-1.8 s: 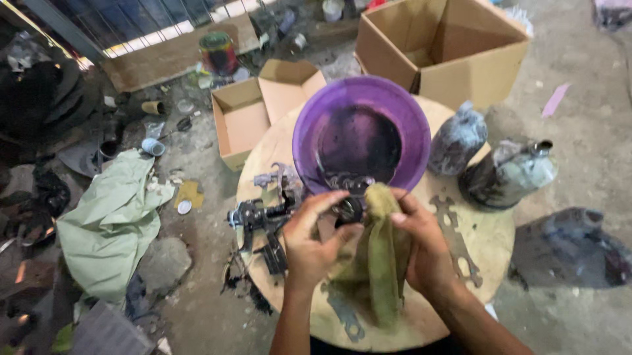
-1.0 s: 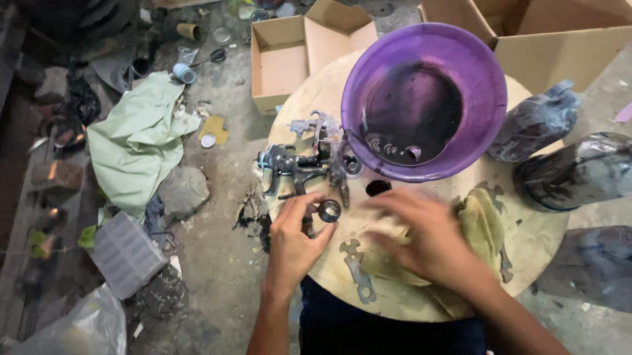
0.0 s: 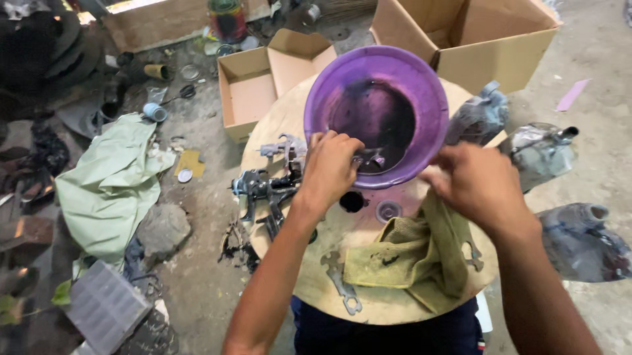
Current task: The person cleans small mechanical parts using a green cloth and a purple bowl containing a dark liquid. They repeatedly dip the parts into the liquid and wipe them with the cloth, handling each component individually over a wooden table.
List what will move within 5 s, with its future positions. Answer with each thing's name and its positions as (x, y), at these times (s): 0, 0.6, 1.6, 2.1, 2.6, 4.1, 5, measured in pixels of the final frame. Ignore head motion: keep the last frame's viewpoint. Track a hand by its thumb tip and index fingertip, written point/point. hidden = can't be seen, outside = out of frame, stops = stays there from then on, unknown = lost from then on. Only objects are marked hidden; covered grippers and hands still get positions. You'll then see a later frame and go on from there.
olive green cloth: (415, 254) (407, 248) (405, 238) (407, 240) (411, 230) (394, 258) (383, 258)
thin metal pin: hidden hidden hidden (363, 206) (350, 188) hidden (404, 183)
left hand: (355, 161)/(362, 149) (361, 162)/(365, 147) (373, 231)/(371, 218) (381, 210)/(379, 189) (359, 163)/(367, 156) (400, 207)/(398, 191) (353, 156)/(359, 146)
right hand: (422, 177)/(434, 164) (463, 192)/(454, 176) (452, 202)/(437, 184) (448, 217)/(435, 194) (412, 255)/(416, 199) (409, 202)/(411, 187) (409, 199)/(415, 189)

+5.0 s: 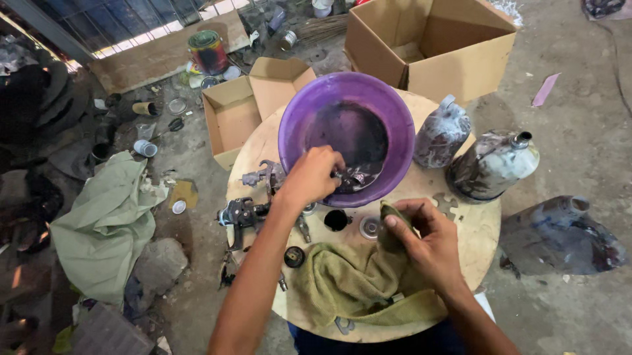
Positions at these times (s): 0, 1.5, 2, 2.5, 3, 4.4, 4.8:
olive green cloth: (365, 281) (370, 270) (365, 269) (365, 270) (363, 271) (345, 257) (352, 251)
small silver metal nozzle: (339, 176) (359, 174) (355, 178) (357, 177) (356, 177) (328, 158) (330, 160)
thin metal pin: (383, 204) (370, 174) (371, 176) (371, 177) (372, 178) hidden hidden
left hand: (336, 179)/(340, 169) (356, 181)/(354, 173) (343, 183)/(356, 173) (348, 181)/(347, 175) (344, 183)/(349, 177) (328, 165)/(327, 146) (335, 168)/(328, 148)
right hand: (389, 220)/(394, 209) (376, 185)/(382, 176) (376, 185)/(381, 176) (375, 185)/(380, 176) (376, 185)/(381, 176) (338, 161)/(339, 153) (347, 159)/(348, 152)

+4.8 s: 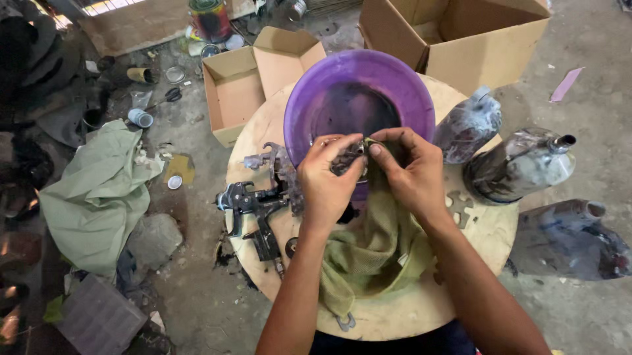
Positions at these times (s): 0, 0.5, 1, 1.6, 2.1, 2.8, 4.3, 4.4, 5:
left hand: (361, 158)/(356, 136) (361, 161)/(359, 141) (366, 160)/(358, 140) (366, 159)/(361, 139) (363, 160)/(358, 137) (361, 163)/(356, 141) (353, 150)/(356, 142) (354, 152)/(356, 144) (346, 149)/(350, 142)
right hand: (374, 149)/(376, 141) (364, 156)/(370, 144) (376, 148)/(373, 136) (382, 156)/(378, 147) (384, 145)/(383, 135) (376, 160)/(374, 153) (373, 153)/(388, 143) (373, 153)/(389, 143) (369, 159)/(385, 153)

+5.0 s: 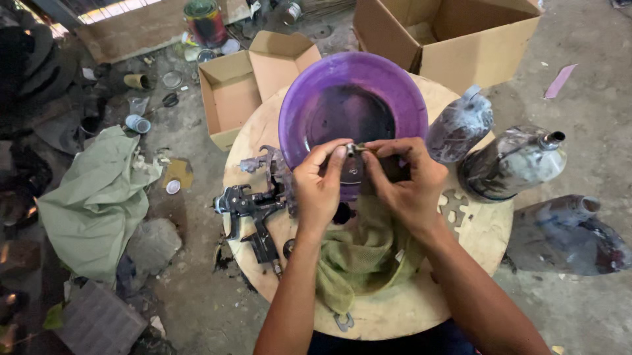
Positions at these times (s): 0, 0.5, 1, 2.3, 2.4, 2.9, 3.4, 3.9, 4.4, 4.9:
small silver metal nozzle: (351, 150) (357, 150) (358, 148) (367, 153) (365, 149) (361, 153) (355, 151) stops
left hand: (341, 148)/(346, 141) (353, 155)/(354, 141) (358, 158)/(353, 141) (361, 157)/(352, 139) (360, 155)/(346, 133) (366, 158)/(356, 142) (360, 161)/(350, 138) stops
right hand: (364, 158)/(380, 151) (370, 153)/(377, 145) (375, 151)/(378, 144) (374, 143)/(371, 141) (382, 139)/(376, 137) (373, 148)/(371, 139) (369, 153)/(366, 145) stops

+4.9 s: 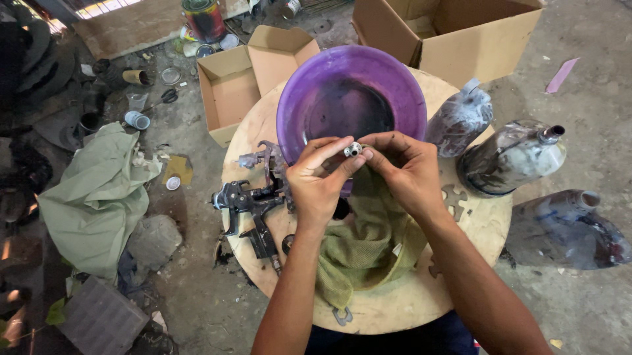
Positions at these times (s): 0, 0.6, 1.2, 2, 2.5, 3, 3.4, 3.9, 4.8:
olive green cloth: (367, 245) (364, 248) (368, 245) (368, 249) (365, 246) (363, 252) (361, 268) (364, 261) (368, 256)
small silver metal nozzle: (353, 150) (346, 146) (357, 157) (330, 158) (332, 143) (336, 149) (350, 161) (348, 156) (343, 145)
left hand: (358, 158)/(348, 138) (353, 153)/(342, 134) (344, 168)/(346, 162) (331, 163)/(328, 149) (332, 148)/(330, 136) (336, 155)/(332, 140) (348, 165)/(355, 153) (349, 161)/(360, 153) (336, 143)/(338, 132)
right hand: (365, 151)/(362, 142) (369, 157)/(369, 146) (381, 151)/(379, 139) (398, 150)/(406, 146) (400, 146)/(407, 140) (395, 188)/(395, 177) (394, 242)/(386, 234) (393, 240)/(386, 234) (347, 148)/(349, 133)

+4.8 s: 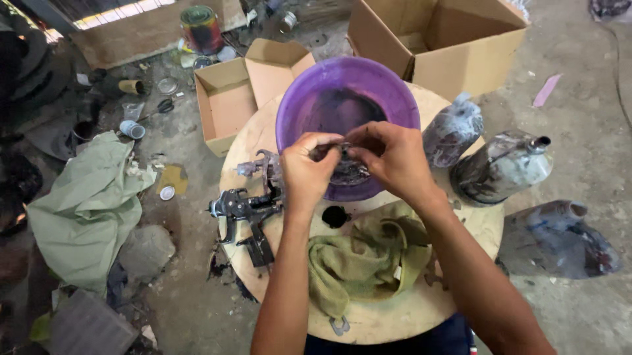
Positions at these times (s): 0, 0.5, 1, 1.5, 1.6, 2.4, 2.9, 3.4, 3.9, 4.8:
small silver metal nozzle: (345, 148) hidden hidden hidden hidden (349, 132) (350, 133) (346, 132) stops
left hand: (337, 145)/(340, 135) (331, 144)/(334, 130) (326, 143)/(335, 126) (326, 144)/(337, 129) (329, 144)/(335, 127) (348, 144)/(343, 125) (345, 145)/(336, 125) (339, 135)/(337, 124) (337, 136)/(336, 122) (337, 139)/(331, 127)
right hand: (349, 151)/(351, 136) (362, 160)/(354, 152) (354, 165)/(354, 162) (354, 166)/(345, 159) (356, 153)/(346, 138) (359, 140)/(356, 125) (359, 140)/(354, 127) (358, 134)/(351, 128) (360, 130)/(352, 128) (355, 135)/(350, 127)

